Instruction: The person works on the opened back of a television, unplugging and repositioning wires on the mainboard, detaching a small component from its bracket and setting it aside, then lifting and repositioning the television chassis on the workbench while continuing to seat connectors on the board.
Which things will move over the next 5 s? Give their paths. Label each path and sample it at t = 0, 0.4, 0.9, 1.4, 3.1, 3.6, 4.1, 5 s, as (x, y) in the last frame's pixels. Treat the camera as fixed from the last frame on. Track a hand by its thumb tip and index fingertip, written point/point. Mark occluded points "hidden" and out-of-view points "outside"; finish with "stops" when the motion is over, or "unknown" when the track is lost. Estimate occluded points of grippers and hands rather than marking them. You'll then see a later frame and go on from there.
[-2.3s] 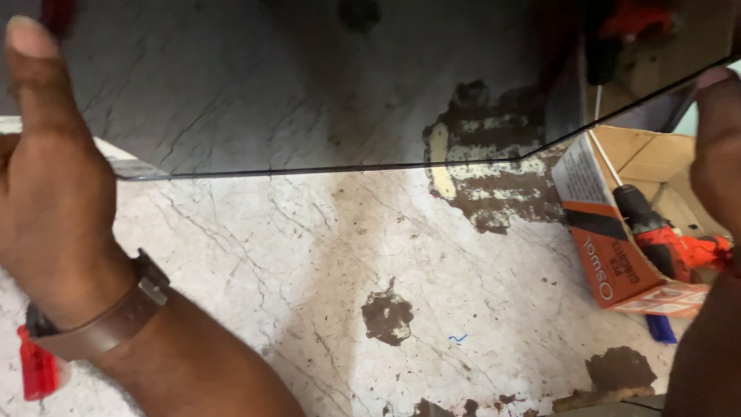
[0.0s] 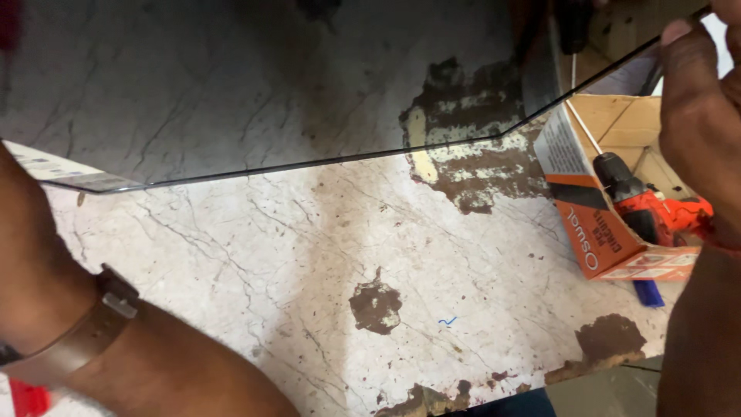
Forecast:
black flat-screen television: (336, 64) (316, 70) (318, 67) (319, 28) (374, 225) (306, 174) (348, 185) (337, 246)
left hand: (25, 81)/(32, 79) (5, 79)/(5, 69) outside outside outside unknown
right hand: (694, 59)/(680, 36) (673, 58)/(671, 43) (673, 65)/(674, 46) (690, 84)/(706, 48) (655, 282)/(655, 292) (658, 198)/(659, 190) (638, 229)/(634, 210) (553, 390)/(563, 394)

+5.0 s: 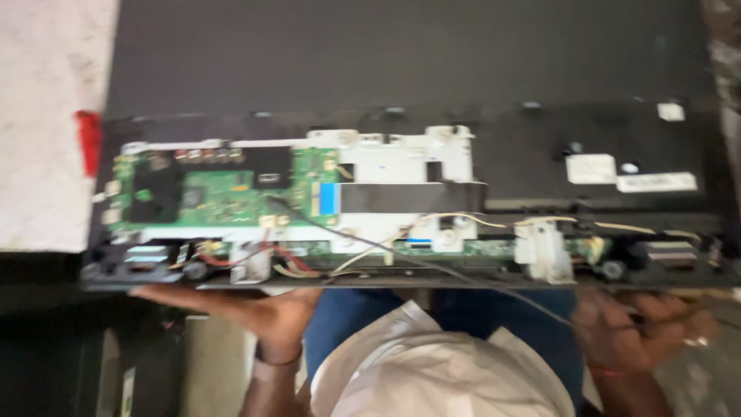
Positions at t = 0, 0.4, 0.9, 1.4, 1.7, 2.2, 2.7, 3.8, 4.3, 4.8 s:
black flat-screen television: (405, 98) (413, 100) (396, 142) (397, 129) (406, 84) stops
thin black power cable with plug: (359, 240) (378, 239) (355, 261) (473, 324) (345, 259) (275, 205) hidden hidden hidden hidden
flat black ribbon cable with blue end: (399, 198) (399, 198) (399, 198) (399, 198) (399, 198) (399, 198) (399, 198) (399, 198) (388, 186) (378, 192)
left hand: (295, 263)/(158, 301) (316, 260)/(174, 297) (310, 281)/(172, 310) (335, 310)/(176, 325) (349, 299)/(190, 306) (333, 280)/(237, 252) (336, 281)/(252, 254) (277, 294)/(244, 245) (325, 207)/(305, 214) (323, 209)/(317, 207)
right hand: (591, 297)/(600, 304) (616, 282)/(618, 291) (544, 318)/(543, 318) (504, 357)/(503, 338) (414, 354)/(419, 313) (277, 218)/(278, 204) (263, 218)/(232, 204) (373, 245)/(368, 205) (354, 220)/(347, 178) (355, 217)/(345, 180)

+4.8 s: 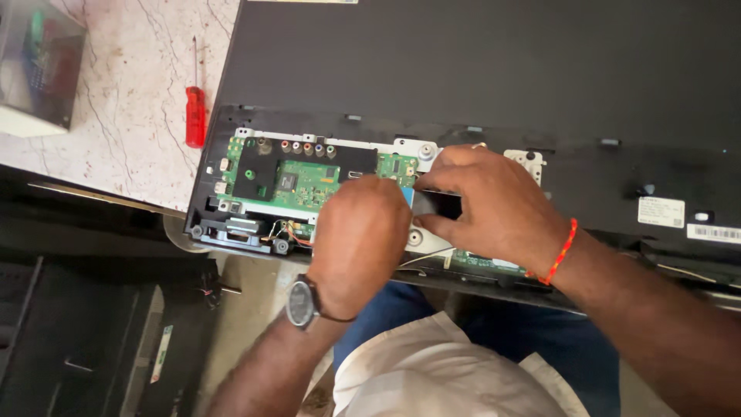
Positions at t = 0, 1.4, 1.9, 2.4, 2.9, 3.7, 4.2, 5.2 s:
flat black ribbon cable with blue end: (440, 204) (456, 203) (453, 204) (454, 205) (451, 205) (445, 206) (443, 205) (433, 206)
left hand: (395, 212)/(391, 209) (366, 222)/(368, 194) (367, 224)/(372, 198) (367, 224)/(371, 198) (370, 224)/(376, 195) (370, 238)/(394, 203) (373, 239)/(393, 201) (369, 237)/(384, 204)
right hand: (422, 222)/(419, 190) (431, 222)/(416, 186) (430, 224)/(414, 187) (431, 225)/(412, 189) (433, 222)/(411, 190) (428, 222)/(405, 191) (427, 196)/(424, 168) (410, 193)/(414, 174)

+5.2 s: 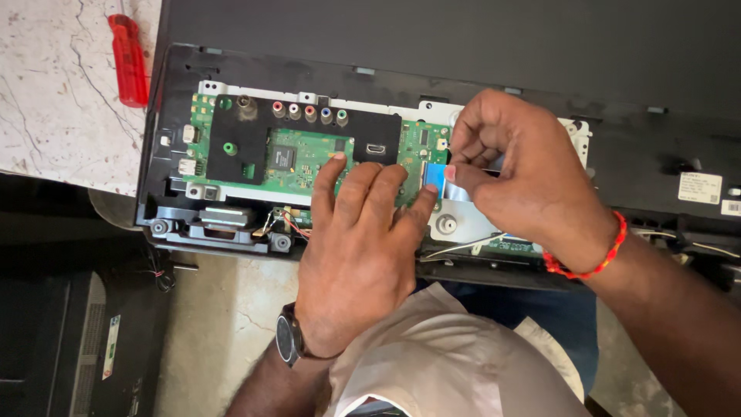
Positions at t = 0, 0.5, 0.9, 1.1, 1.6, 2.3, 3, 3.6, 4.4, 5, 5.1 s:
flat black ribbon cable with blue end: (461, 184) (458, 185) (457, 185) (456, 185) (454, 186) (451, 187) (449, 189) (446, 190) stops
left hand: (408, 230)/(428, 190) (408, 233)/(430, 203) (413, 238)/(429, 205) (414, 240)/(430, 203) (400, 231)/(414, 190) (401, 231)/(414, 185) (402, 228)/(416, 185) (398, 235)/(417, 187) (398, 233)/(421, 185) (412, 239)/(425, 187) (403, 240)/(428, 189)
right hand: (447, 172)/(458, 151) (448, 170)/(466, 149) (449, 170)/(467, 153) (450, 172)/(467, 158) (451, 176)/(458, 164) (443, 172)/(464, 158) (439, 172)/(456, 157) (434, 179)/(461, 164) (433, 178)/(469, 177) stops

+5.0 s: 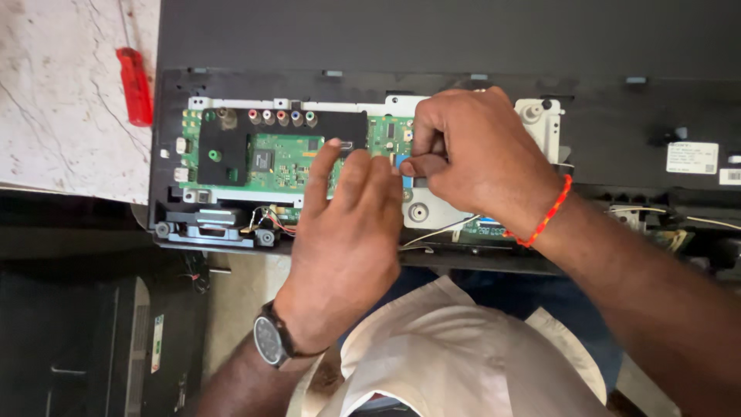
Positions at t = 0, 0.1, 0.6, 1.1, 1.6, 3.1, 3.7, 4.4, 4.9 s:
flat black ribbon cable with blue end: (417, 175) (416, 175) (409, 177) (407, 176) (401, 175) (486, 177) stops
left hand: (382, 224)/(391, 173) (373, 225)/(392, 174) (370, 224)/(387, 187) (369, 223)/(388, 188) (369, 231)/(392, 194) (451, 267)/(447, 246) (415, 266)/(383, 241) (422, 279)/(391, 265) (445, 293)/(442, 284)
right hand: (408, 164)/(437, 158) (407, 165)/(434, 158) (393, 165)/(422, 155) (392, 172)/(421, 158) (390, 160)/(420, 149) (585, 238)/(601, 237) (579, 318)/(588, 309) (525, 275)/(532, 262) (550, 303)/(556, 274)

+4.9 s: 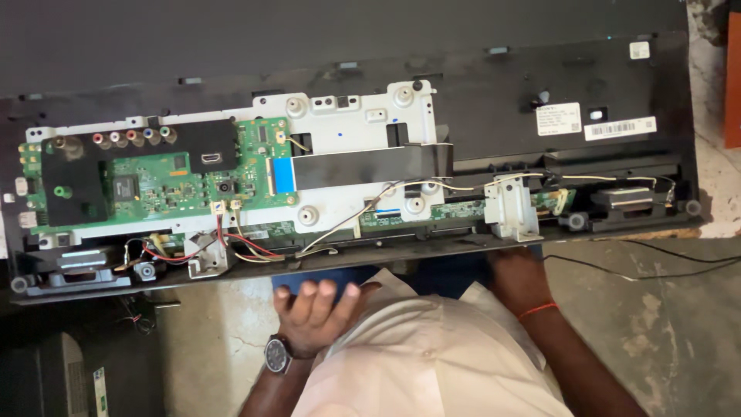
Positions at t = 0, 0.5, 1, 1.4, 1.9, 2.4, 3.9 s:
black flat-screen television: (347, 64) (347, 64) (347, 64) (347, 64) (347, 64) (347, 64) (334, 78)
thin black power cable with plug: hidden (447, 259) (422, 275) (394, 292) (312, 244) (272, 163) (302, 205)
left hand: (372, 286)/(358, 279) (438, 276)/(433, 251) (372, 276)/(379, 264) (383, 330)/(378, 270) (254, 337)/(178, 310) (272, 293)/(200, 292) (284, 236)/(214, 252)
right hand: (482, 273)/(483, 245) (472, 265)/(469, 257) (559, 253)/(556, 241) (416, 343)/(396, 295) (283, 274)/(253, 261) (230, 184)/(207, 165) (529, 242)/(556, 226)

